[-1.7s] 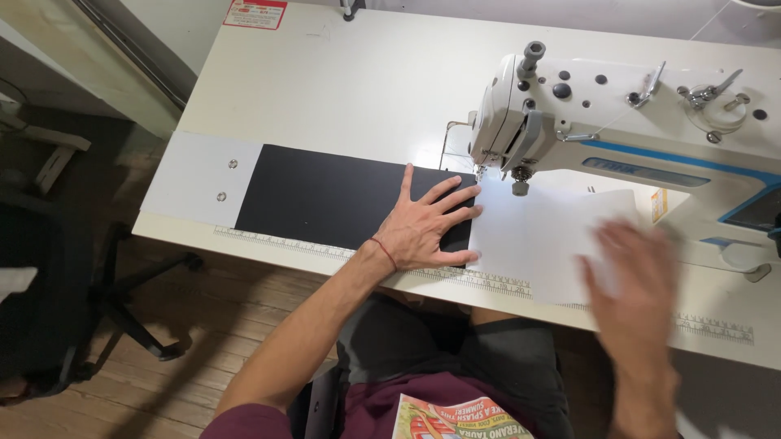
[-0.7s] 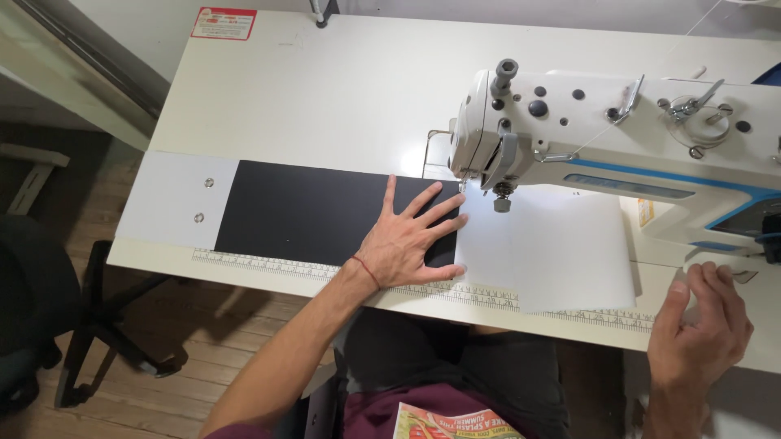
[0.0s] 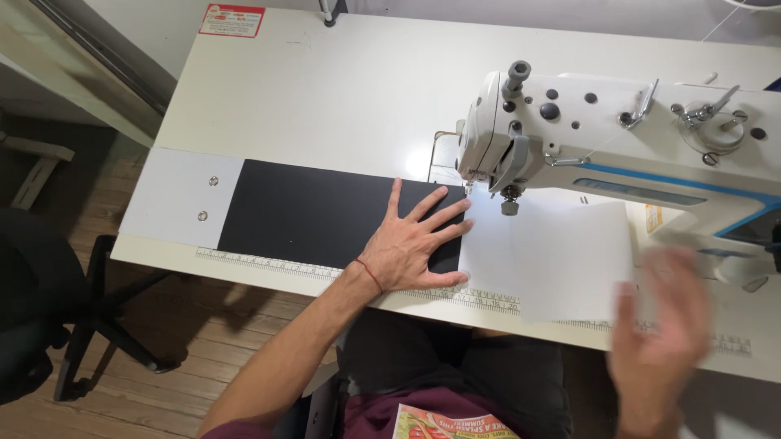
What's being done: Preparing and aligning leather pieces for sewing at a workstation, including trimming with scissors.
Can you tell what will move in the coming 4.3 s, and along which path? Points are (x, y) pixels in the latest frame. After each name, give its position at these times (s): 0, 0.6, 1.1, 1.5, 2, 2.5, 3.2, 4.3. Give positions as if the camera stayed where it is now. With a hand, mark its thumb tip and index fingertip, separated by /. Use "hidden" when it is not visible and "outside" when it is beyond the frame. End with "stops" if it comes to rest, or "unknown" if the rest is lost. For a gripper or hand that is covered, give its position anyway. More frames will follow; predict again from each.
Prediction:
black and white leather strip with snaps: (344, 217) (348, 218) (350, 207) (349, 202) (350, 200) (353, 191) (356, 176) (359, 149)
left hand: (466, 280)/(472, 221) (469, 276)/(473, 207) (472, 267)/(476, 199) (468, 240)/(467, 187) (468, 250)/(466, 183) (468, 244)/(463, 176) (469, 235)/(476, 164) (463, 200)/(472, 152)
right hand: (625, 283)/(651, 256) (461, 239)/(485, 199) (465, 236)/(490, 195) (468, 229)/(491, 192) (474, 254)/(461, 223) (483, 257)/(462, 228) (484, 247)/(468, 217) (473, 234)/(486, 196)

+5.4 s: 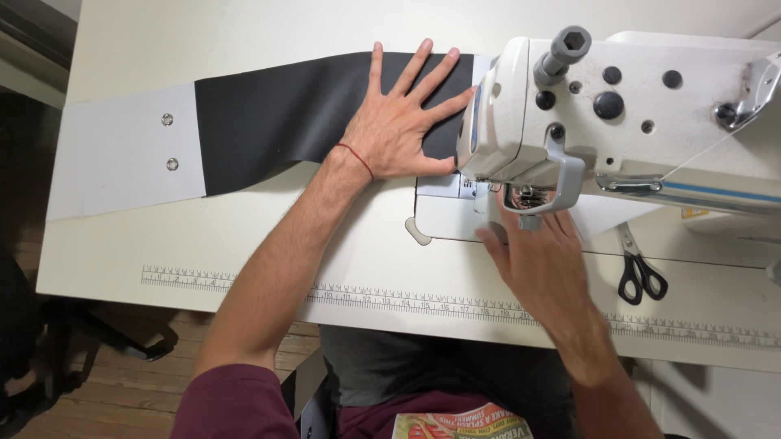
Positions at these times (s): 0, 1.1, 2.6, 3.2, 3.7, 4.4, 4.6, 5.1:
black and white leather strip with snaps: (327, 110) (325, 119) (310, 167) (288, 173) (287, 167) (289, 172) (278, 172) (281, 170)
black-handled scissors: (635, 259) (635, 259) (552, 357) (369, 187) (337, 223) (285, 63) (309, 117) (301, 134)
left hand: (462, 167)/(478, 91) (462, 171)/(479, 98) (354, 75)/(314, 79) (290, 54)/(297, 54) (278, 42)/(285, 46) (276, 35)/(282, 35) (229, 27)/(229, 22) (211, 194)/(167, 162)
right hand: (486, 234)/(506, 199) (731, 290)/(743, 268) (557, 368)/(552, 331) (371, 206)/(351, 204) (351, 238)/(328, 232) (286, 77)/(278, 87) (310, 138)/(302, 133) (314, 167)/(305, 148)

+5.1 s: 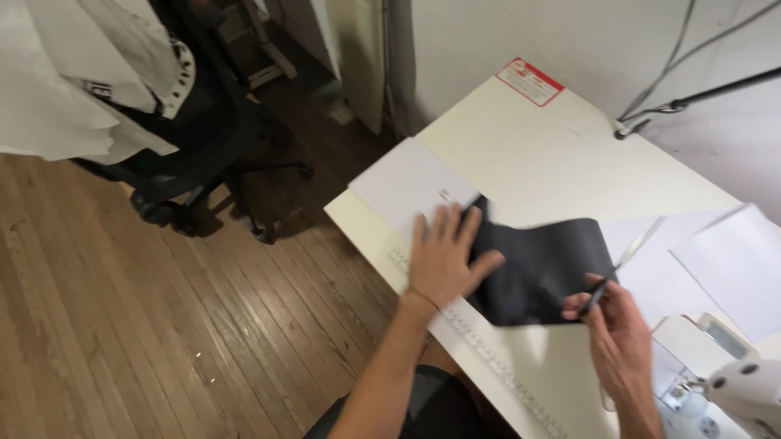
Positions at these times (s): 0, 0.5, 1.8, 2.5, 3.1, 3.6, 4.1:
black and white leather strip with snaps: (543, 271) (586, 317) (598, 317) (593, 320) (575, 332) (464, 370) (273, 418)
black-handled scissors: (613, 276) (502, 262) (497, 259) (496, 259) (470, 275) (503, 216) (506, 204)
left hand: (502, 253)/(476, 209) (447, 267)/(436, 263) (445, 226)/(441, 213) (413, 258)/(423, 246) (338, 268)/(335, 272) (261, 323)/(258, 289) outside
right hand: (590, 296)/(587, 277) (483, 285)/(489, 265) (479, 285)/(486, 264) (474, 281)/(485, 263) (458, 305)/(460, 284) (512, 248)/(510, 234) (505, 227)/(507, 226)

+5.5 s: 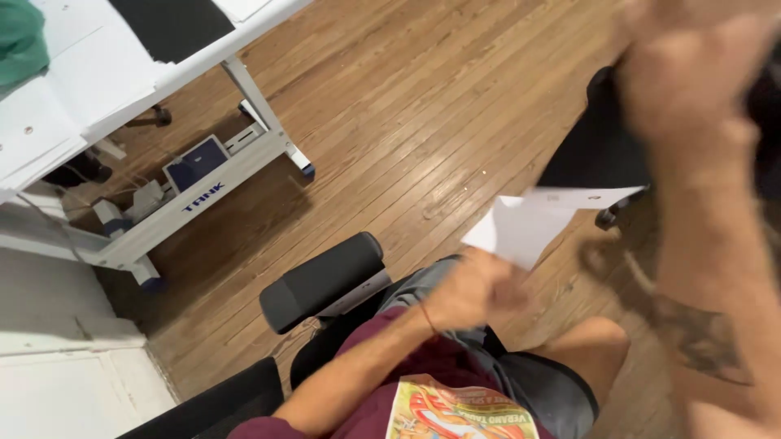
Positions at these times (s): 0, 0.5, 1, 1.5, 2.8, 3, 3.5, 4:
black and white leather strip with snaps: (580, 165) (403, 252) (320, 285) (268, 313) hidden hidden hidden hidden
white leather piece: hidden hidden hidden hidden (91, 72) (97, 81) (81, 69) outside
left hand: (525, 297)/(526, 277) (433, 287)/(428, 271) (307, 300)/(305, 290) (248, 346)/(223, 370) (133, 106)/(112, 83) (124, 114)/(122, 95) (85, 102)/(88, 92) outside
right hand: (641, 33)/(646, 31) (324, 193)/(333, 197) (283, 217)/(261, 183) (320, 304)/(321, 290) unknown

